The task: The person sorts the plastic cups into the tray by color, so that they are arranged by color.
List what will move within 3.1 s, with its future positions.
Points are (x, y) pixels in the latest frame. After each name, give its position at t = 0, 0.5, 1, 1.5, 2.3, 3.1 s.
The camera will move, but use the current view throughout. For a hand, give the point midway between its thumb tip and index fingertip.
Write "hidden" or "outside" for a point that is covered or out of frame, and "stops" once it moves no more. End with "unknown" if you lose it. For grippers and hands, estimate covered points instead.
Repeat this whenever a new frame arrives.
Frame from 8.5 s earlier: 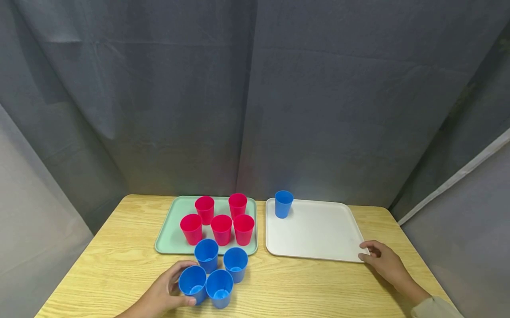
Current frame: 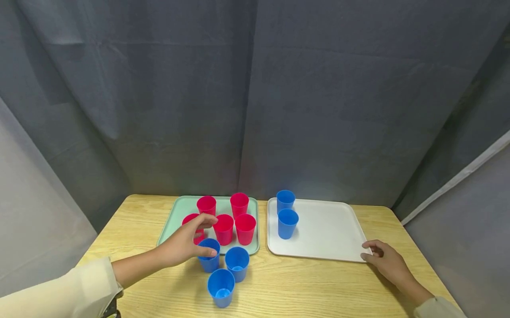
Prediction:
blue plastic cup: (210, 254) (210, 254) (208, 255) (208, 254) (202, 248) (217, 228)

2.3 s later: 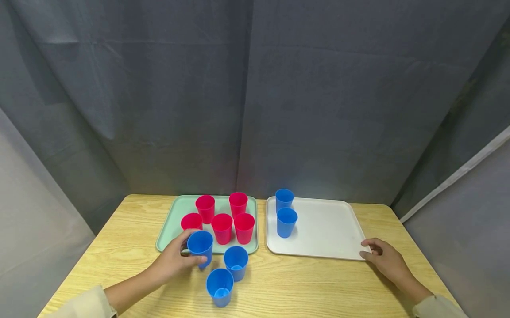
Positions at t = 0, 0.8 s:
blue plastic cup: (201, 247) (216, 228)
left hand: (215, 241) (228, 223)

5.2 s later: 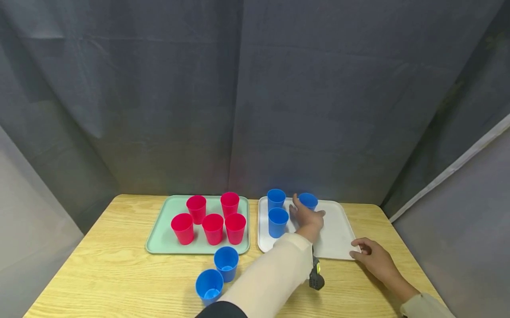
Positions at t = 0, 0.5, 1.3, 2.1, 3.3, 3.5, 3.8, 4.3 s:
left hand: (315, 201) (318, 202) (325, 202) (318, 211) (288, 227) (271, 233) (245, 241) (222, 261)

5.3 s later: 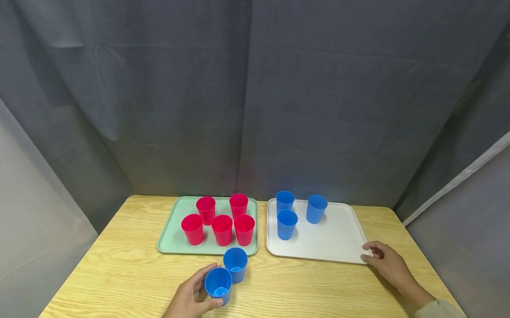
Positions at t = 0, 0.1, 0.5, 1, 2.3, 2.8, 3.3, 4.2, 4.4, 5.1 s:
blue plastic cup: (219, 286) (218, 286) (217, 289) (228, 298) (300, 287) (314, 271) (317, 250) (321, 236) (320, 234) (320, 230)
left hand: (230, 277) (230, 277) (231, 280) (241, 288) (308, 280) (322, 261) (325, 241) (329, 228) (328, 226) (325, 223)

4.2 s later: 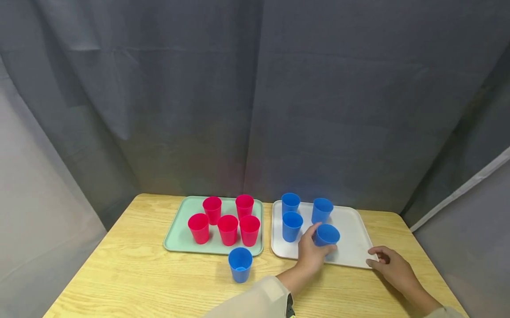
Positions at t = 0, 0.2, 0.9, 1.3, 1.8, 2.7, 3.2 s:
left hand: (334, 231) (333, 229) (330, 226) (330, 230) (328, 235) (331, 251) (326, 265)

